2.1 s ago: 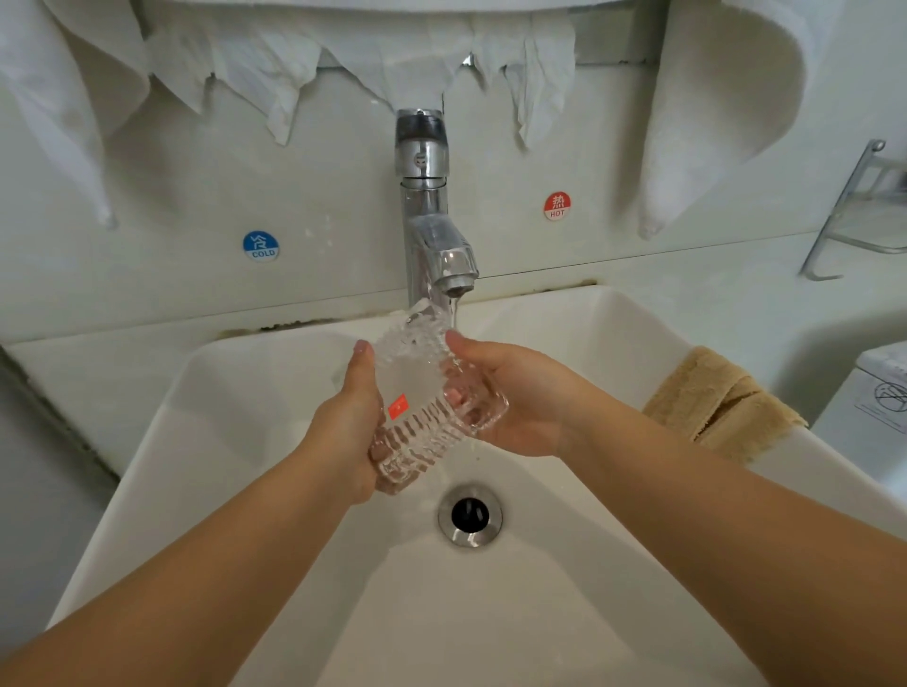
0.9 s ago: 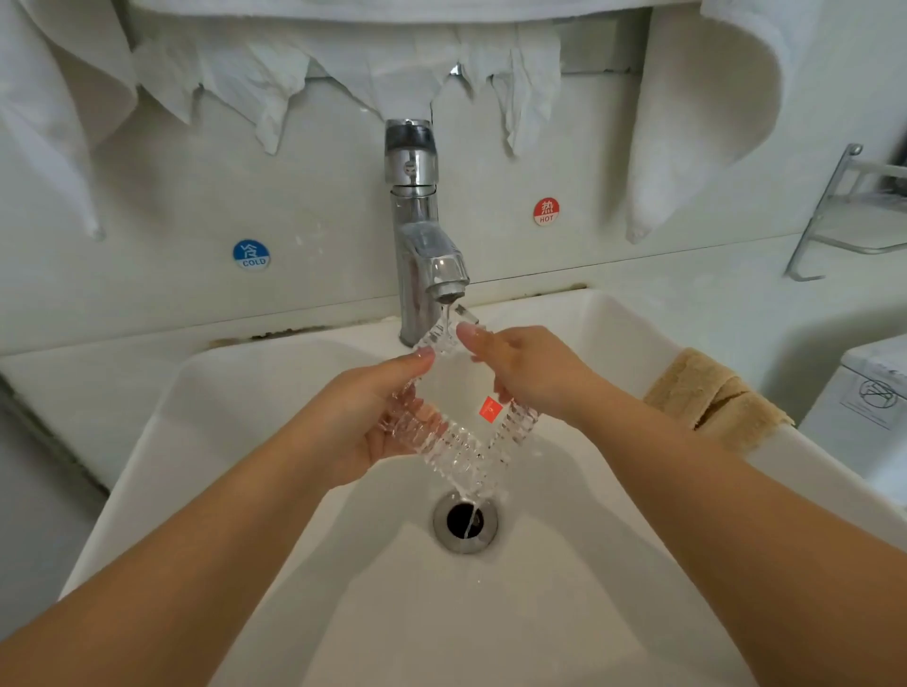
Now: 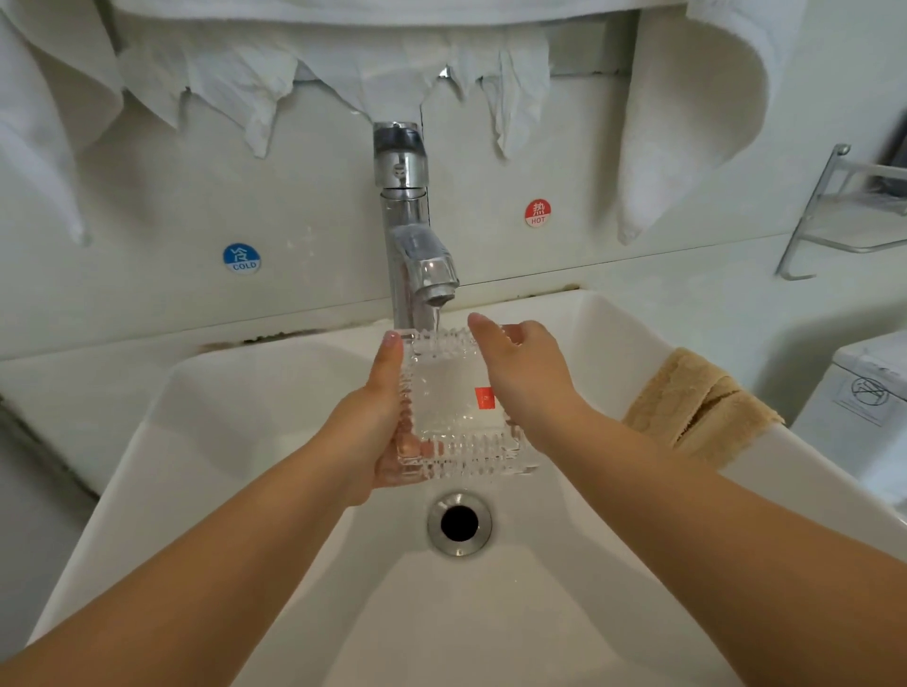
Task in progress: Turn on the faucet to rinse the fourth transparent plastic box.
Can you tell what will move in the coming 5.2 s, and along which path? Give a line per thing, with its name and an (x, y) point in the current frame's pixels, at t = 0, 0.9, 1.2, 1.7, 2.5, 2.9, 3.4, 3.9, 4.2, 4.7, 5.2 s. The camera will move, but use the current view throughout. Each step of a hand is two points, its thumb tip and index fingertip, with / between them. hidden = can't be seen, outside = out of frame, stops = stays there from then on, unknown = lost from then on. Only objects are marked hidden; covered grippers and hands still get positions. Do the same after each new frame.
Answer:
clear ribbed square box: (461, 404) (485, 383) (485, 381) (477, 383) (447, 412) (473, 395) (460, 383) (467, 371) (464, 375) (437, 392) (436, 409)
left hand: (394, 327)/(435, 400) (440, 332)/(467, 370) (455, 350)/(478, 349) (449, 336)/(465, 338) (426, 338)/(444, 364) (410, 323)/(479, 342) (411, 319)/(458, 357) (434, 326)/(471, 350) (449, 331)/(466, 352) (385, 320)/(442, 383) (424, 362)/(403, 392)
right hand: (481, 305)/(498, 323) (511, 292)/(511, 336) (507, 317)/(498, 364) (510, 330)/(501, 368) (445, 324)/(468, 388) (480, 316)/(488, 375) (481, 317)/(496, 384) (495, 307)/(491, 373) (495, 299)/(504, 363) (450, 317)/(501, 377) (467, 298)/(474, 349)

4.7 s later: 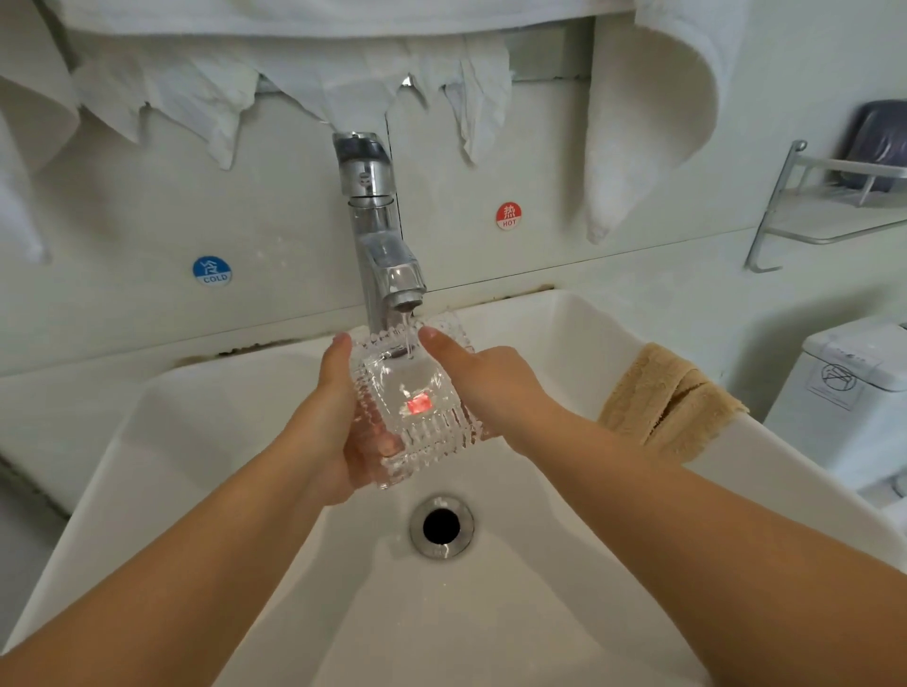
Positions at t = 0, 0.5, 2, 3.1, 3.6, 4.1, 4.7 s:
clear ribbed square box: (412, 397) (412, 414) (382, 431) (440, 450) (418, 434) (416, 405) (384, 394)
left hand: (357, 327)/(418, 387) (398, 367)/(378, 398) (350, 413)/(397, 405) (323, 362)/(361, 406) (359, 397)/(383, 447) (403, 447)/(409, 454) (334, 400)/(328, 407)
right hand: (422, 321)/(474, 379) (438, 302)/(449, 352) (373, 351)/(415, 399) (460, 428)/(460, 439) (434, 420)/(435, 429) (441, 396)/(444, 404) (414, 411)/(406, 397)

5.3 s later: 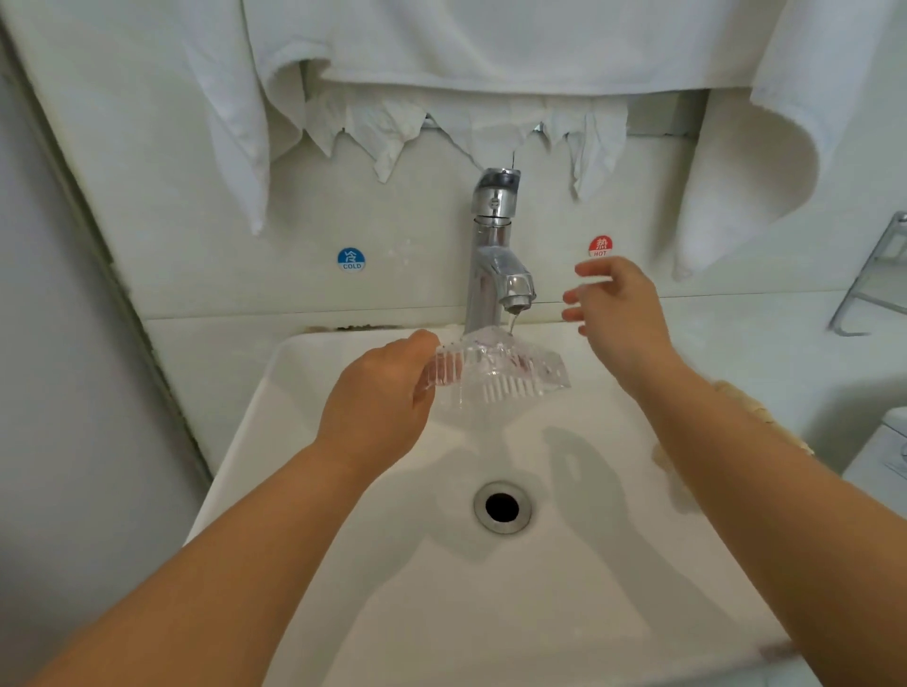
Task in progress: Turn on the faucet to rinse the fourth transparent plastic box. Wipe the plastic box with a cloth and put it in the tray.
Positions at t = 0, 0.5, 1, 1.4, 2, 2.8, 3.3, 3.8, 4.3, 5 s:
clear ribbed square box: (490, 368) (490, 366) (510, 361) (584, 328) (637, 365) (611, 381) (583, 373) (615, 364) (620, 366) (628, 380)
tan cloth: (740, 414) (740, 414) (740, 414) (740, 414) (740, 414) (738, 432) (672, 377) (701, 368) (712, 361) (725, 368)
left hand: (420, 377)/(425, 366) (418, 374)/(425, 363) (446, 360)/(452, 348) (505, 327)/(515, 312) (609, 338)/(602, 340) (581, 393)/(565, 386) (555, 384)/(537, 373) (577, 354)/(589, 353) (585, 356)/(598, 358) (598, 374)/(603, 375)
right hand: (590, 290)/(576, 267) (541, 225)/(502, 166) (564, 419)/(540, 377) (611, 336)/(601, 314) (670, 368)/(662, 376) (756, 385)/(755, 400) (658, 328)/(658, 366) (647, 356)/(658, 376) (676, 360)/(677, 348) (685, 366)/(679, 343)

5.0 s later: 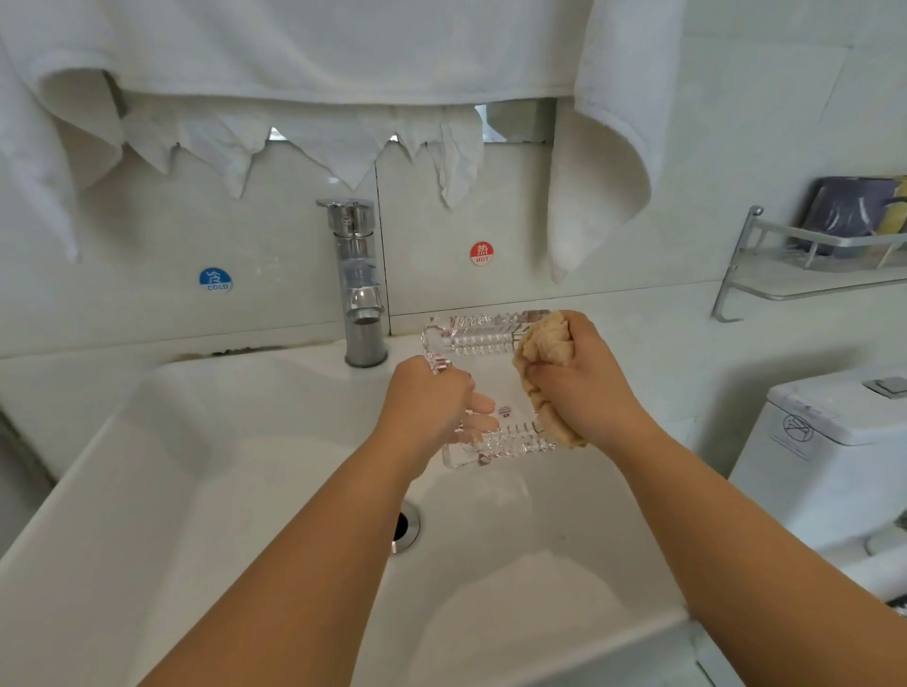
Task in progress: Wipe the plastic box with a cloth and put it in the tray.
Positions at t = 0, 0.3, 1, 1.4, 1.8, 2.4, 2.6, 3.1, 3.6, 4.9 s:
clear ribbed square box: (492, 385) (488, 386) (457, 355) (501, 352) (489, 385) (509, 374) (504, 374) (502, 361) (493, 340) (491, 376)
tan cloth: (546, 368) (531, 378) (521, 400) (563, 370) (555, 380) (564, 371) (558, 385) (542, 370) (533, 375) (551, 373)
left hand: (462, 382)/(469, 383) (449, 372)/(460, 375) (423, 331)/(434, 342) (491, 339)/(488, 342) (454, 392)/(463, 382) (488, 398)/(491, 373) (468, 387)/(482, 367) (489, 382)/(482, 356) (476, 358)/(467, 330) (453, 386)/(472, 357)
right hand: (542, 367)/(530, 345) (525, 341)/(531, 376) (496, 377)/(487, 382) (544, 345)/(545, 355) (531, 374)/(538, 358) (541, 357)/(547, 353) (539, 352)/(545, 379) (534, 343)/(547, 396) (521, 349)/(522, 395) (530, 363)/(550, 401)

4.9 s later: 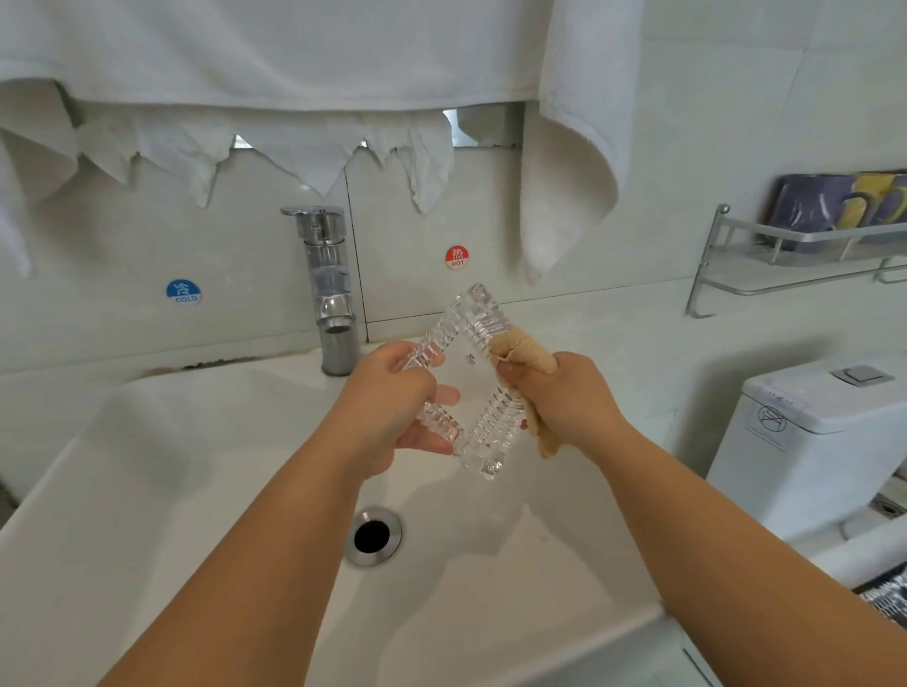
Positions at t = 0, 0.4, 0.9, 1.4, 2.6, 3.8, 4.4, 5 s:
clear ribbed square box: (468, 380) (471, 378) (474, 369) (488, 359) (455, 379) (466, 390) (470, 379) (453, 364)
tan cloth: (527, 374) (533, 377) (529, 356) (526, 390) (505, 357) (533, 374) (525, 368) (508, 375)
left hand: (429, 391)/(447, 361) (451, 397)/(458, 359) (462, 378)/(459, 342) (474, 373)/(473, 346) (411, 346)/(422, 352) (431, 388)/(436, 378) (422, 369)/(432, 382) (413, 368)/(429, 372)
right hand: (506, 365)/(528, 402) (507, 365)/(521, 397) (512, 360)/(527, 351) (524, 339)/(524, 357) (489, 343)/(517, 369) (513, 368)/(517, 355) (501, 372)/(502, 360) (491, 373)/(486, 375)

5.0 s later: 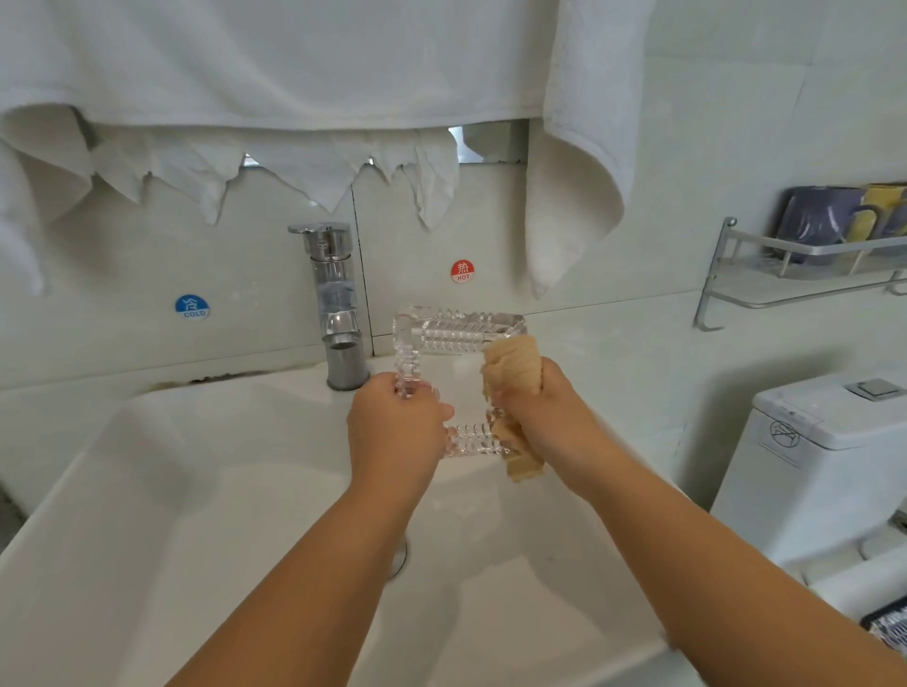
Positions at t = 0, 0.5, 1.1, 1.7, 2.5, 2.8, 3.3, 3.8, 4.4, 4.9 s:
clear ribbed square box: (458, 380) (445, 371) (466, 383) (489, 367) (480, 370) (493, 390) (490, 361) (480, 379) (484, 387) (478, 400)
tan cloth: (513, 390) (506, 414) (517, 350) (462, 395) (462, 414) (494, 354) (486, 381) (474, 400) (488, 365) (488, 381)
left hand: (417, 383)/(434, 387) (407, 370)/(422, 375) (420, 342)/(449, 387) (442, 345)/(465, 385) (438, 347)/(454, 398) (469, 356)/(486, 406) (455, 348)/(466, 400) (441, 347)/(459, 400) (465, 364)/(477, 417) (452, 356)/(465, 409)
right hand: (496, 388)/(491, 389) (488, 405)/(488, 428) (510, 374)/(523, 329) (476, 395)/(455, 391) (464, 424)/(459, 426) (502, 358)/(509, 369) (488, 384)/(495, 394) (464, 394)/(451, 395) (488, 371)/(500, 383) (519, 405)/(505, 385)

